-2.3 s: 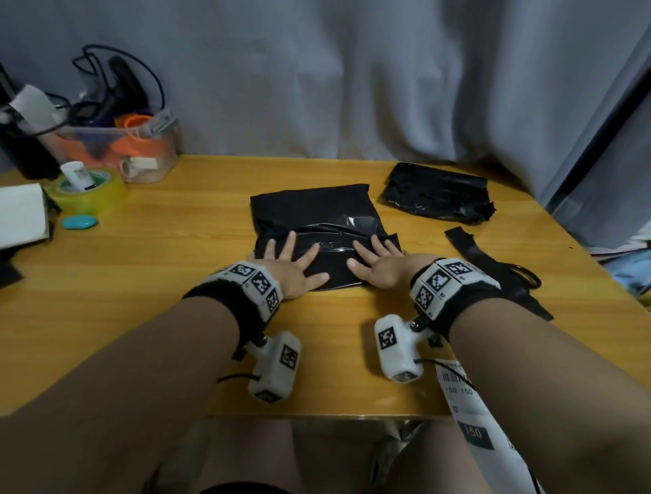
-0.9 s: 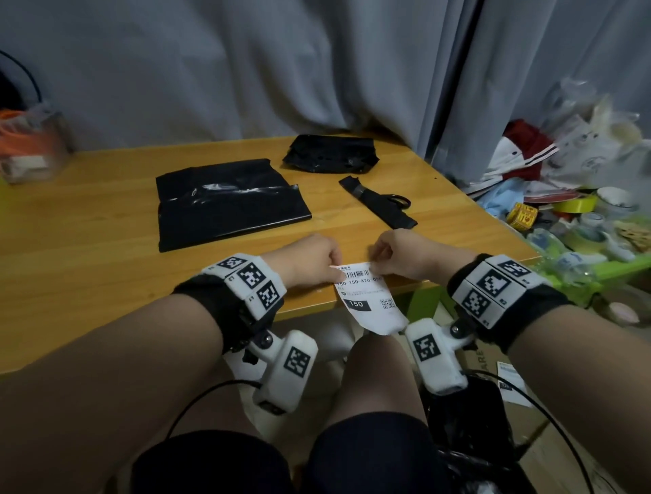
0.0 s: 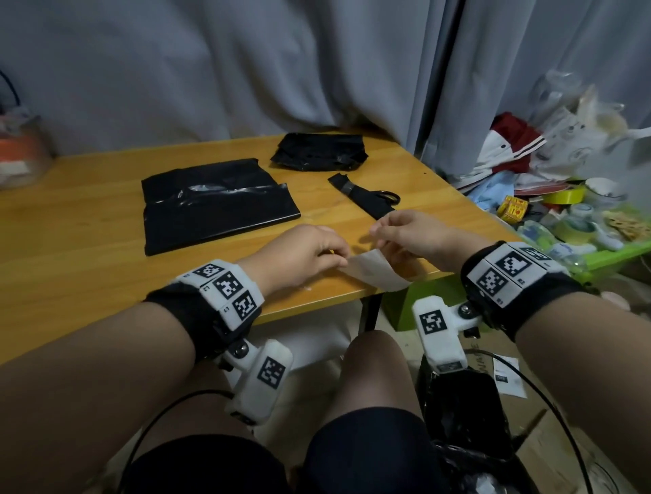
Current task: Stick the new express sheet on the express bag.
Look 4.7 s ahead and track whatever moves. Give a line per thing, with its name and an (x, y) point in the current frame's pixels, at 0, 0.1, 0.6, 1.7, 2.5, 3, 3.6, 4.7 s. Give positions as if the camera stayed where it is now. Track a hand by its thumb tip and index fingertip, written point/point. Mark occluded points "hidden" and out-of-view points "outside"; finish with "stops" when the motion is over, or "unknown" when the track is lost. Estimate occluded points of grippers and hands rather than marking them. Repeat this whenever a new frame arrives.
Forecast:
white shipping label: (374, 270) (373, 264) (301, 178) (249, 180) (243, 191) (220, 197) (231, 206) (226, 206)
left hand: (349, 259)/(353, 258) (347, 257)/(352, 255) (274, 183)/(278, 180) (230, 225)/(215, 186) (216, 245)/(198, 190) (190, 176)/(204, 165) (218, 203)/(222, 184) (217, 204)/(208, 178)
right hand: (367, 230)/(368, 234) (365, 224)/(365, 229) (304, 180)/(309, 189) (250, 163)/(253, 178) (246, 171)/(254, 180) (224, 185)/(235, 190) (233, 172)/(230, 152) (222, 198)/(218, 175)

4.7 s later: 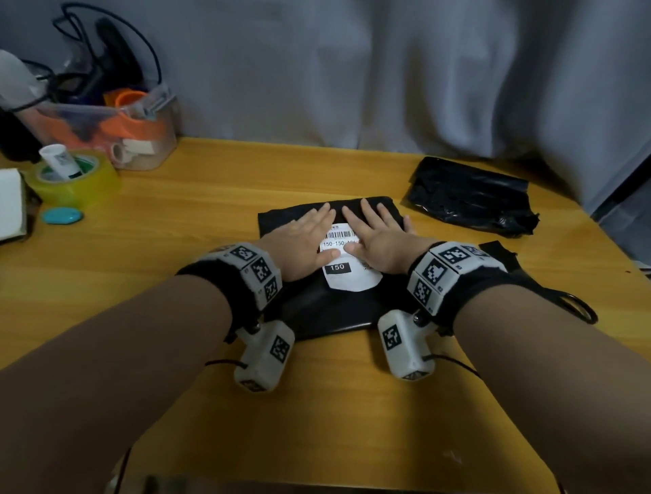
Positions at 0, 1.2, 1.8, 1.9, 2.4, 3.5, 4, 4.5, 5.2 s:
white shipping label: (347, 258) (354, 278) stops
left hand: (338, 252)/(332, 212) (357, 290)/(353, 237) (358, 283)/(327, 218) (358, 299)/(338, 232) (335, 320)/(300, 243) (326, 315)/(297, 237) (368, 311)/(351, 253) (362, 291)/(341, 253) (333, 322)/(311, 334)
right hand: (345, 243)/(344, 209) (343, 298)/(353, 232) (359, 268)/(361, 249) (346, 285)/(343, 240) (316, 268)/(324, 223) (367, 314)/(376, 256) (385, 306)/(386, 263) (372, 303)/(360, 286) (400, 322)/(390, 323)

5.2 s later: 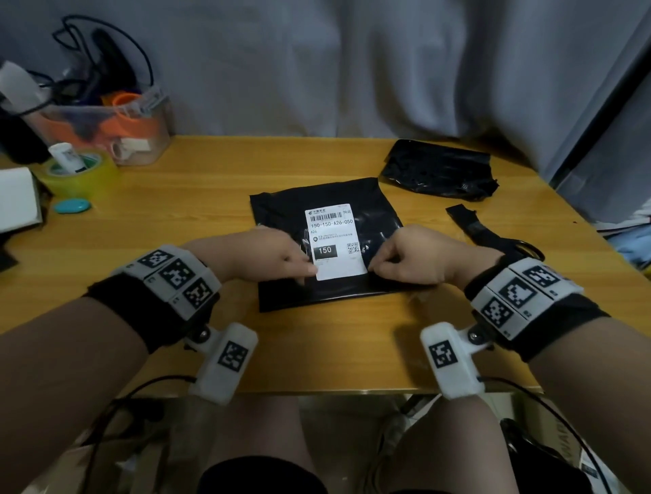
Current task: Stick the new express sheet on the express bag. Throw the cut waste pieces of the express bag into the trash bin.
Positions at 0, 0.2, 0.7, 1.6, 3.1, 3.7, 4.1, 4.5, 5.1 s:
black express bag: (328, 242) (328, 242) (315, 215) (270, 177) stops
white shipping label: (335, 241) (335, 241) (313, 209) (278, 175) stops
wide black plastic offcut: (439, 170) (439, 170) (439, 170) (436, 167) (399, 182) (395, 209) (393, 180) (444, 192) outside
narrow black plastic strip: (486, 236) (486, 236) (486, 236) (486, 236) hidden (446, 141) (428, 124) hidden hidden
left hand: (317, 270)/(300, 286) (342, 264)/(333, 217) (300, 207)/(289, 203) (401, 179)/(402, 156) (421, 138)/(436, 133) (418, 153)/(417, 144) (380, 155)/(393, 142) (414, 190)/(433, 188) (631, 269)/(649, 274)
right hand: (374, 268)/(366, 272) (355, 248)/(361, 207) (336, 186)/(350, 185) (449, 153)/(442, 152) (423, 135)/(425, 120) (428, 153)/(436, 128) (457, 170)/(459, 160) (454, 147)/(457, 136) outside

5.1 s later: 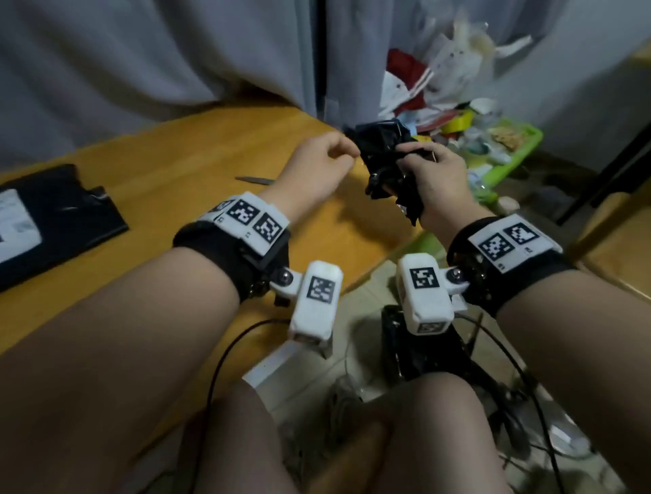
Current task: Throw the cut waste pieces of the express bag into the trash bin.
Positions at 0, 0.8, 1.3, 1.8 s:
wide black plastic offcut: (389, 165) (449, 289) hidden hidden
left hand: (348, 158)/(358, 155) (429, 272)/(435, 271) (394, 290)/(396, 291) (387, 294)/(392, 293)
right hand: (398, 166)/(394, 153) (452, 298)/(459, 290) (419, 338)/(414, 330) (398, 352)/(401, 354)

